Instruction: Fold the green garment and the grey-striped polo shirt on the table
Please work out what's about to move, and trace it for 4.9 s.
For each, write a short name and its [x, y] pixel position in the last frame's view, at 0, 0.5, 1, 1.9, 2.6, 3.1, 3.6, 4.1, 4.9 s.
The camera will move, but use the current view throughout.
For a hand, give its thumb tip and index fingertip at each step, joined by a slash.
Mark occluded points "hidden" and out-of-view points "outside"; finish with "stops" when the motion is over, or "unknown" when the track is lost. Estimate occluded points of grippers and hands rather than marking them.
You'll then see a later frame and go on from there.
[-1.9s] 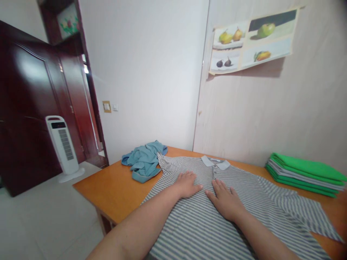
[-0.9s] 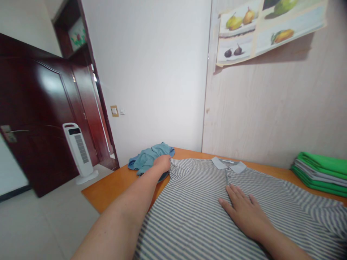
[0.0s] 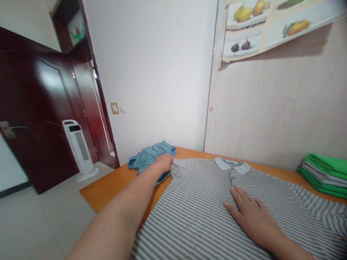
left hand: [171, 166]/[173, 164] [174, 172]/[183, 169] [175, 165]/[177, 167] [171, 163]/[165, 161] unknown

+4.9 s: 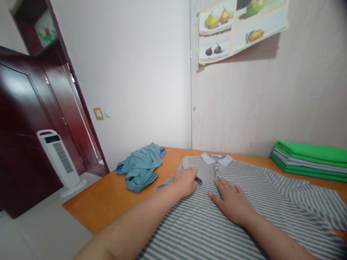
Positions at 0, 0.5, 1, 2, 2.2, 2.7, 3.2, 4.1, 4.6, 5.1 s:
left hand: [195, 181]/[197, 178] [196, 164]/[195, 168] [184, 160]/[186, 166] [184, 168]/[187, 169] [190, 170]/[190, 173] [192, 165]/[191, 165] [197, 165]/[193, 163] [202, 169]/[205, 167] [196, 173]/[199, 174] [187, 195]/[193, 195]

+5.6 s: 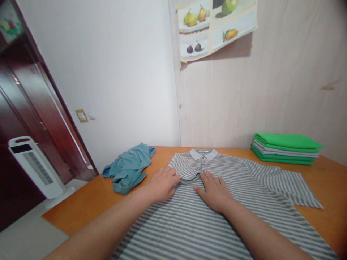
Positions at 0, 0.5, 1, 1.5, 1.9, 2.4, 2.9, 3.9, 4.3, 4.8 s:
left hand: [173, 186]/[175, 186] [168, 178]/[170, 179] [172, 186]/[175, 184] [172, 179]/[174, 183] [169, 176]/[171, 179] [166, 180]/[167, 182] [169, 190]/[173, 189] [174, 185]/[174, 190] [173, 187]/[176, 187] [177, 191]/[179, 190]

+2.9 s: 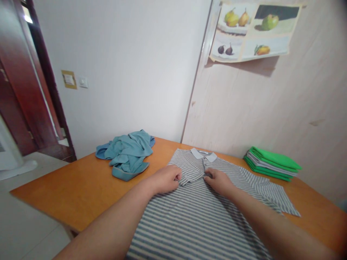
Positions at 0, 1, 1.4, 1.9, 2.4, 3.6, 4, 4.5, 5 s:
left hand: [174, 183]/[179, 183] [180, 179]/[179, 184] [178, 181]/[181, 182] [181, 186]/[184, 185] [182, 179]/[182, 182] [178, 178]/[179, 180] [181, 179]/[180, 180] [184, 183]/[180, 179] [184, 184]/[180, 179]
right hand: [206, 178]/[204, 174] [207, 171]/[205, 171] [203, 172]/[205, 174] [203, 170]/[204, 171] [206, 168]/[207, 171] [192, 190]/[186, 187] [190, 191]/[185, 189] [206, 173]/[205, 178] [207, 174]/[207, 176]

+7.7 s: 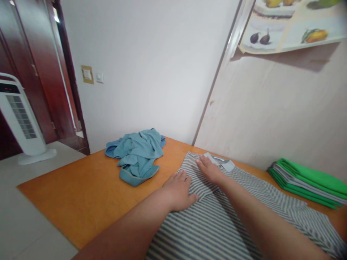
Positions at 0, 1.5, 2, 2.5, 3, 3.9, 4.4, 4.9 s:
grey-striped polo shirt: [218, 215] [218, 224] [218, 224] [211, 210] [214, 213] [222, 220] [217, 219] [218, 219]
left hand: [199, 198]/[192, 179] [246, 216]/[226, 193] [245, 220]/[228, 196] unknown
right hand: [197, 162]/[199, 158] [245, 220]/[246, 203] [276, 206]/[267, 198] [318, 212]/[327, 219] unknown

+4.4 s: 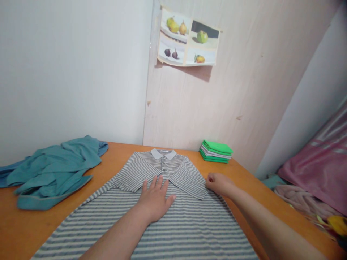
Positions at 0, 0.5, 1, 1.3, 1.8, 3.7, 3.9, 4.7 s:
right hand: [209, 182]/[210, 185] [198, 177]/[197, 174] [185, 168]/[186, 165] [184, 167]/[187, 164] [191, 160]/[188, 157] [192, 157]/[190, 159] unknown

